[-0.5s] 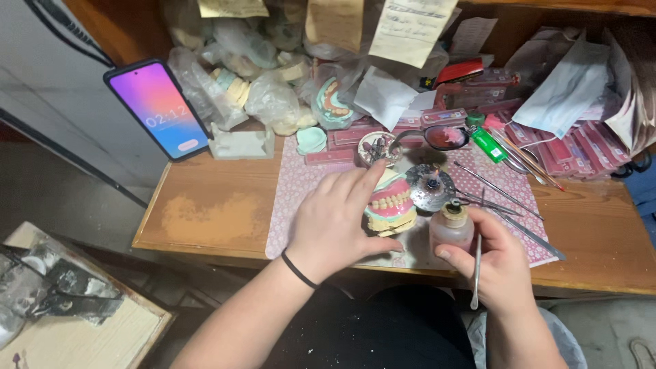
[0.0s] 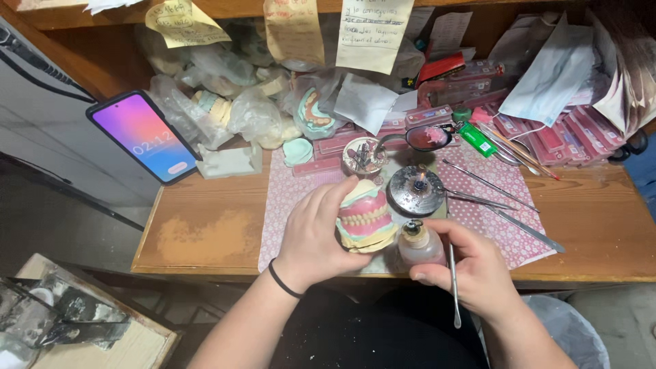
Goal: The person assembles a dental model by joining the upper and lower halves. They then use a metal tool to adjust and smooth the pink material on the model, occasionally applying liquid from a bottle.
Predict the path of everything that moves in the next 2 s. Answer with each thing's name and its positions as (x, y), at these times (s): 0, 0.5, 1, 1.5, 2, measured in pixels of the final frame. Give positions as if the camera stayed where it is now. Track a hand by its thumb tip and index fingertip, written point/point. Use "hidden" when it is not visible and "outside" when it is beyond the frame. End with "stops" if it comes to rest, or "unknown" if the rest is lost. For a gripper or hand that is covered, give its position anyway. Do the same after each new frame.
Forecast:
small translucent bottle: (420, 249) (419, 249) (487, 219) (596, 203) (586, 196)
thin metal wax spatula: (454, 284) (454, 284) (515, 258) (608, 228) hidden
left hand: (369, 251)/(354, 182) (373, 259)/(353, 190) (373, 264)/(345, 194) (370, 256)/(341, 187) (372, 247)/(345, 180)
right hand: (412, 274)/(419, 228) (413, 274)/(417, 229) (475, 238)/(494, 200) (583, 202)/(611, 188) (633, 248)/(618, 215)

